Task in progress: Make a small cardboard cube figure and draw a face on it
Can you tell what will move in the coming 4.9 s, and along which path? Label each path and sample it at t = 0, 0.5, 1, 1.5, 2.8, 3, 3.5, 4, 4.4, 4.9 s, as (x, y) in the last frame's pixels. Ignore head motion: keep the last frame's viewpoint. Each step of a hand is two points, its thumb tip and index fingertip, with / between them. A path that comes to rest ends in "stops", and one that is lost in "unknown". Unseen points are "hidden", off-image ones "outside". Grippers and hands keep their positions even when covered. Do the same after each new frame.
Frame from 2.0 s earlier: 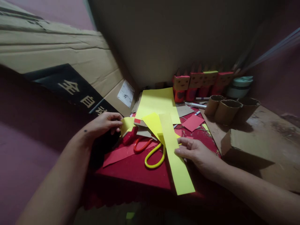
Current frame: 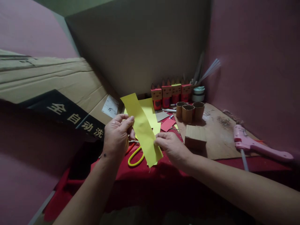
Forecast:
wide yellow paper strip: (142, 130) (149, 138) (134, 133) (141, 136) (145, 140) (146, 140) (146, 138) (148, 138) (126, 134) (134, 135)
left hand: (137, 118)/(130, 118) (143, 125)/(139, 129) (150, 134)/(148, 132) (154, 137)/(153, 133) (143, 140)/(135, 132) (150, 144)/(151, 144) (153, 144)/(153, 146) (149, 143)/(147, 146) (145, 139)/(141, 146) (143, 137)/(142, 145)
right hand: (154, 144)/(155, 147) (157, 149)/(155, 149) (159, 155)/(155, 151) (154, 146)/(157, 149) (155, 148)/(152, 147) (155, 147)/(152, 148) (155, 149)/(150, 149) (157, 144)/(152, 146) (155, 155)/(151, 154) (162, 150)/(160, 139)

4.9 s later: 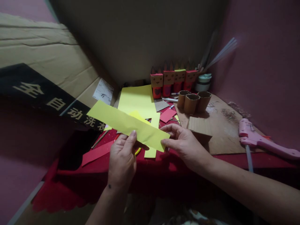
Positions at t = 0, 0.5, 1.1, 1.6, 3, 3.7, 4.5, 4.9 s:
wide yellow paper strip: (129, 126) (141, 132) (192, 118) (192, 121) (188, 124) stops
left hand: (139, 129)/(138, 139) (145, 133)/(143, 142) (170, 114)/(170, 122) (199, 118)/(191, 120) (196, 119)/(191, 119) (195, 120)/(190, 119) stops
right hand: (161, 144)/(159, 132) (161, 143)/(162, 131) (208, 119)/(211, 110) (208, 123)/(212, 114) (206, 128)/(207, 120) (202, 133)/(203, 124) stops

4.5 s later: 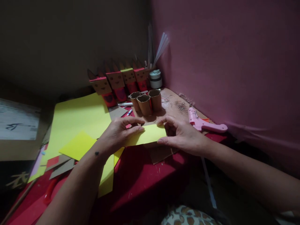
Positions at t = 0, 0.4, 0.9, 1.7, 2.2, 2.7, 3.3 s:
wide yellow paper strip: (142, 136) (142, 136) (99, 127) (102, 154) stops
pink hot glue gun: (199, 122) (199, 122) (196, 123) (186, 130) (172, 141) (171, 138) (174, 137)
left hand: (146, 129)/(144, 127) (145, 128)/(145, 124) (103, 118)/(106, 117) (152, 149)/(145, 119) (156, 147)/(151, 127) stops
right hand: (157, 141)/(157, 129) (157, 141)/(157, 128) (205, 130)/(195, 122) unknown

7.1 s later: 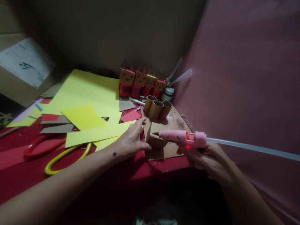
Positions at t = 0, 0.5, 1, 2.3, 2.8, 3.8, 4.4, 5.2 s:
pink hot glue gun: (185, 138) (182, 139) (186, 141) (191, 144) (195, 144) (202, 147) (204, 142) (201, 143)
left hand: (152, 146)/(150, 120) (153, 147)/(153, 131) (153, 147)/(154, 132) (154, 147)/(155, 132) (155, 147)/(155, 130) (154, 146)/(155, 132) stops
right hand: (178, 147)/(166, 139) (177, 146)/(165, 143) (179, 151)/(173, 153) (186, 152)/(175, 137) (190, 152)/(178, 140) (196, 154)/(186, 141) (195, 149)/(186, 144) (195, 148)/(184, 142)

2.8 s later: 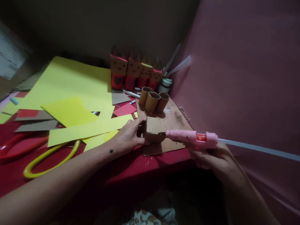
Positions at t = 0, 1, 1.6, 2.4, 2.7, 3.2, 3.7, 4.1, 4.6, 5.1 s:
pink hot glue gun: (194, 139) (201, 141) (203, 136) (200, 136) (198, 132) (195, 130) (197, 132) (194, 127) stops
right hand: (188, 147)/(175, 134) (195, 148)/(183, 135) (193, 143)/(184, 138) (193, 143)/(182, 136) (192, 140)/(182, 135) (189, 136)/(179, 126) (191, 138)/(179, 127) (187, 134)/(177, 123) (185, 130)/(176, 121) (187, 132)/(181, 134)

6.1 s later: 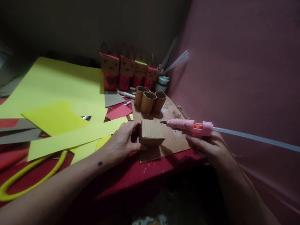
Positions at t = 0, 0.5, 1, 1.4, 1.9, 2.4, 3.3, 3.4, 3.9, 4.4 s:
pink hot glue gun: (192, 128) (189, 126) (184, 125) (187, 126) (183, 125) (190, 127) (190, 127) (191, 127) (183, 125) (177, 124)
right hand: (184, 135)/(174, 126) (182, 133)/(171, 122) (178, 132)/(166, 122) (180, 133)/(169, 124) (177, 132)/(165, 121) (182, 133)/(172, 125) (184, 135)/(176, 129) (185, 135)/(176, 127) (176, 132)/(163, 120) (172, 130)/(158, 121)

